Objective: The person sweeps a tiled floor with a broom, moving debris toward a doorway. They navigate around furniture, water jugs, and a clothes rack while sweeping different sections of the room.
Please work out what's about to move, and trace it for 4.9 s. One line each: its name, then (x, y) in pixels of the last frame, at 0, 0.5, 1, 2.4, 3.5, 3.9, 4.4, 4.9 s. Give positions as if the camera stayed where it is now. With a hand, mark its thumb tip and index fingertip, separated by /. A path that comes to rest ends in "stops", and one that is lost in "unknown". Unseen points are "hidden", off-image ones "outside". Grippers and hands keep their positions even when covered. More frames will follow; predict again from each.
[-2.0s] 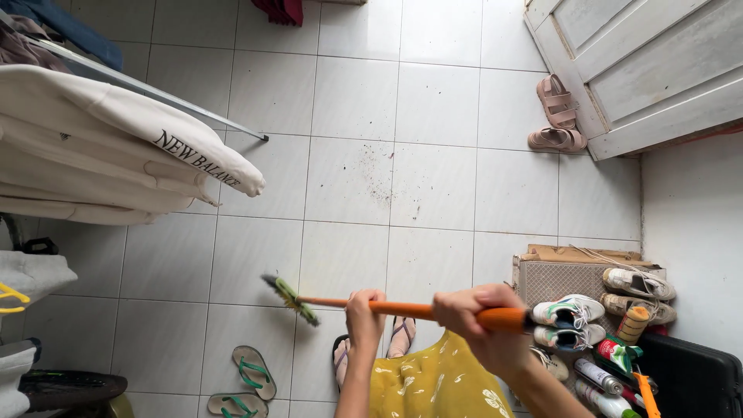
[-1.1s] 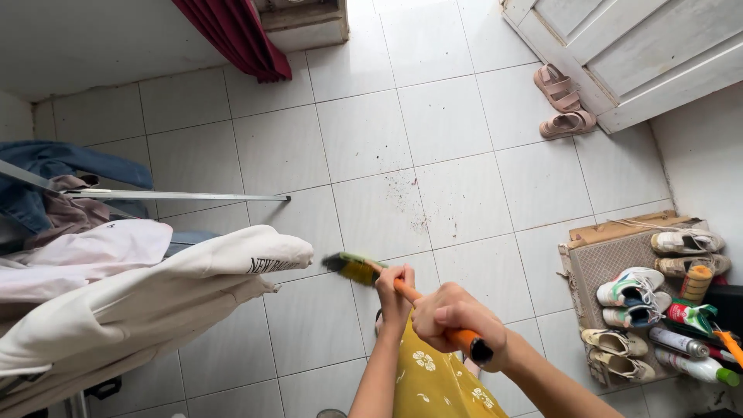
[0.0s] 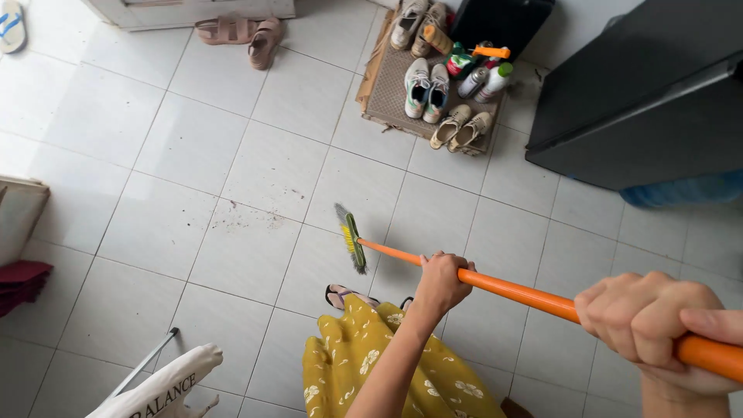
broom with orange handle: (478, 280) (453, 266) (508, 232) (665, 229) (559, 143) (435, 93) (391, 36) outside
left hand: (466, 266)/(456, 283) (424, 261)/(432, 265) (496, 235)/(476, 243) (589, 242)/(583, 240) (526, 172)/(510, 171) (414, 134)/(405, 126) (393, 91)/(382, 86) outside/(367, 2)
right hand: (656, 325)/(674, 355) (558, 291)/(546, 321) (658, 235)/(612, 278) outside (679, 83)/(649, 133) (521, 27)/(506, 67) outside outside

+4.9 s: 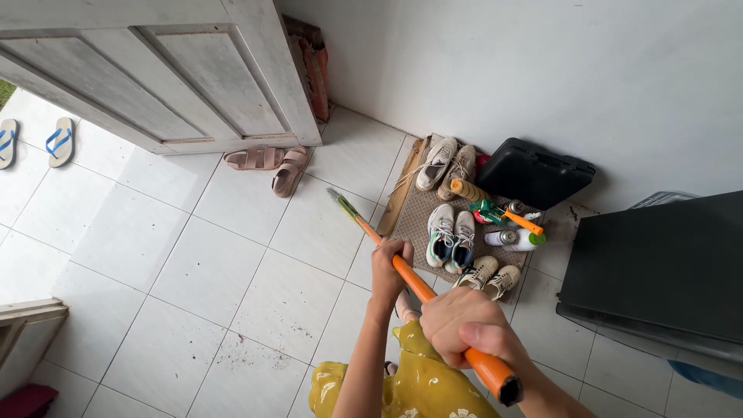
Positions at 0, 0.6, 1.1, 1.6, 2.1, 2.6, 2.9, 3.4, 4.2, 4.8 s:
broom with orange handle: (405, 271) (390, 168) (364, 149) (352, 154) (313, 189) (293, 264) (271, 298) (224, 380) (206, 336) (37, 368)
left hand: (407, 242)/(397, 262) (390, 188)/(387, 193) (370, 164)/(367, 173) (372, 167)/(367, 177) (347, 188)/(345, 205) (320, 239)/(318, 258) (307, 261)/(306, 274) (259, 325)/(281, 335) (244, 317)/(261, 317) (108, 329)/(129, 337)
right hand: (456, 328)/(474, 358) (438, 98)/(457, 140) (391, 75)/(405, 108) (359, 72)/(379, 107) (268, 138)/(318, 171) (231, 270)/(290, 290) (218, 334)/(269, 348) outside/(106, 398) (57, 329)/(93, 313) outside

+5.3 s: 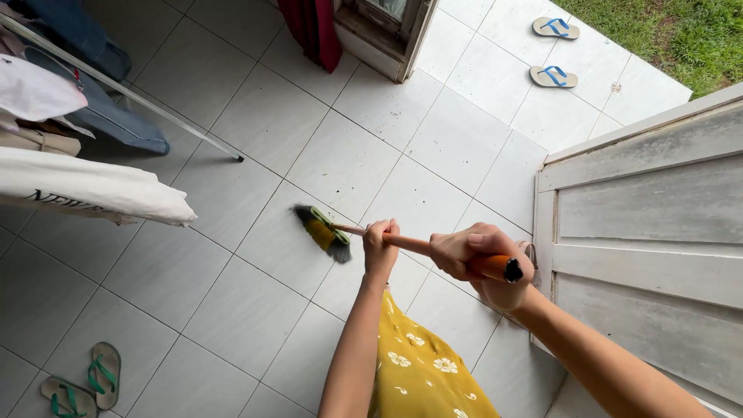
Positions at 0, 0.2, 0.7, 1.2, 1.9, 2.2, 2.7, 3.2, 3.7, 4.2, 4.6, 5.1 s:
broom with orange handle: (404, 243) (464, 179) (538, 145) (511, 135) (430, 106) (356, 118) (282, 102) (304, 77) (256, 24) outside outside outside
left hand: (390, 222)/(388, 240) (441, 178)/(433, 196) (503, 151)/(496, 169) (467, 156)/(464, 170) (403, 138)/(402, 153) (352, 142)/(347, 156) (292, 142)/(295, 147) (329, 127)/(322, 127) (270, 77)/(267, 74) (342, 8)/(336, 12) (258, 10)/(246, 8) (230, 23)/(219, 26)
right hand: (477, 236)/(487, 275) (669, 115)/(640, 167) (688, 82)/(681, 131) (711, 30)/(696, 75) outside/(572, 25) (419, 45)/(418, 92) outside/(352, 24) outside outside outside outside outside

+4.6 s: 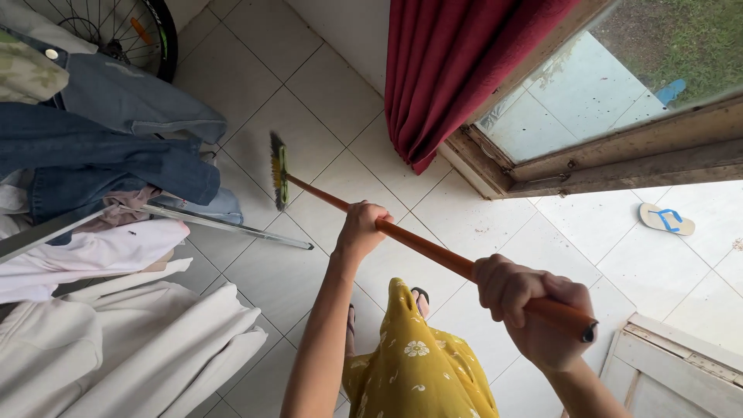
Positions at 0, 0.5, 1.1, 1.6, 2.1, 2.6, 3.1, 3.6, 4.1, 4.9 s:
broom with orange handle: (399, 235) (341, 223) (411, 211) (428, 269) (567, 392) (500, 374) (462, 340) (498, 390) (468, 391) (692, 414)
left hand: (380, 219)/(370, 226) (347, 219)/(336, 228) (404, 219)/(400, 221) (408, 261)/(405, 266) (519, 355)/(515, 362) (451, 336)/(449, 335) (424, 307)/(425, 316) (462, 336)/(458, 347) (456, 330)/(446, 346) (597, 338)/(578, 346)
right hand: (550, 279)/(528, 324) (398, 257)/(410, 287) (482, 270)/(457, 300) (547, 406)/outside outside outside outside outside outside outside

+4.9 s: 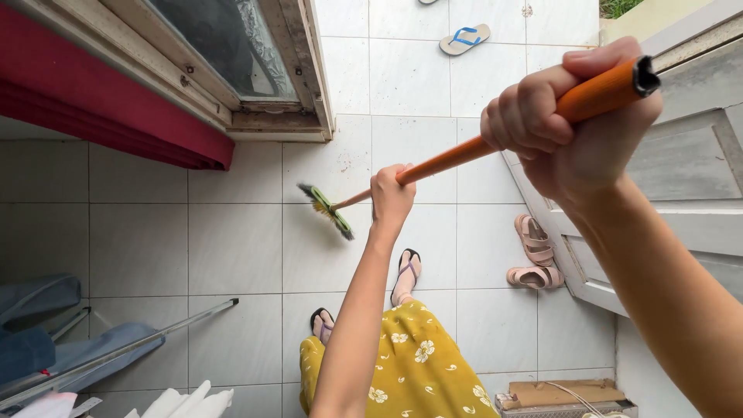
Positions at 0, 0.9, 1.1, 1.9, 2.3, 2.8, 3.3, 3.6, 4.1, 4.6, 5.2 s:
broom with orange handle: (420, 171) (403, 175) (423, 161) (489, 100) (443, 135) (442, 125) (465, 118) (440, 121) (503, 52) (532, 139) (538, 109)
left hand: (405, 170)/(393, 189) (378, 192)/(373, 207) (401, 176)/(397, 189) (452, 129)/(452, 134) (414, 157)/(419, 161) (399, 161)/(407, 164) (433, 145)/(436, 150) (411, 162)/(419, 166) (473, 72)/(468, 84) (512, 157)/(501, 167) (523, 133)/(508, 144)
right hand: (574, 73)/(566, 131) (482, 106)/(495, 139) (490, 122)/(509, 158) (578, 24)/(591, 57) (514, 79)/(519, 105) (539, 56)/(537, 88) (547, 52)/(550, 86) (507, 31)/(510, 67) outside/(597, 38) (615, 79)/(624, 115) (599, 47)/(609, 89)

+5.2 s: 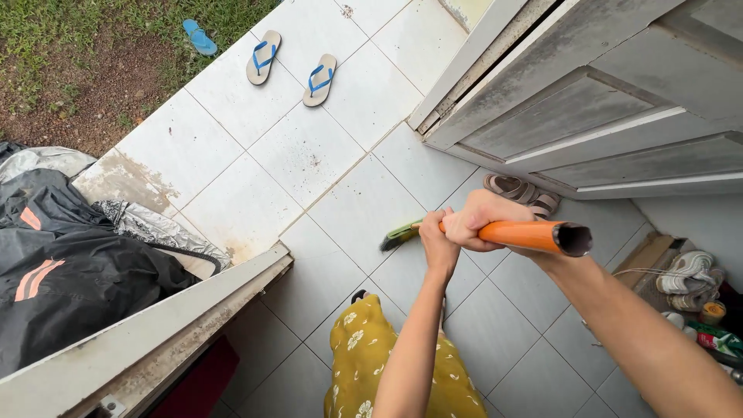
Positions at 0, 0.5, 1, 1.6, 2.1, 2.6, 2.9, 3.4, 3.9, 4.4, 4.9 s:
broom with orange handle: (450, 228) (480, 198) (540, 200) (553, 191) (502, 202) (504, 248) (567, 301) (531, 294) (633, 330) outside outside
left hand: (447, 210)/(444, 230) (461, 188)/(448, 205) (520, 213)/(514, 217) (524, 208)/(521, 214) (463, 207)/(461, 212) (470, 250)/(470, 253) (519, 292)/(513, 297) (489, 273)/(485, 277) (561, 298)/(558, 302) (683, 357)/(680, 357) outside
right hand: (469, 227)/(505, 248) (610, 169)/(584, 214) (628, 175)/(594, 211) (675, 150)/(641, 192) (647, 189)/(611, 221) (625, 266)/(589, 288) (729, 358)/(671, 370) (646, 352)/(607, 364) outside outside outside

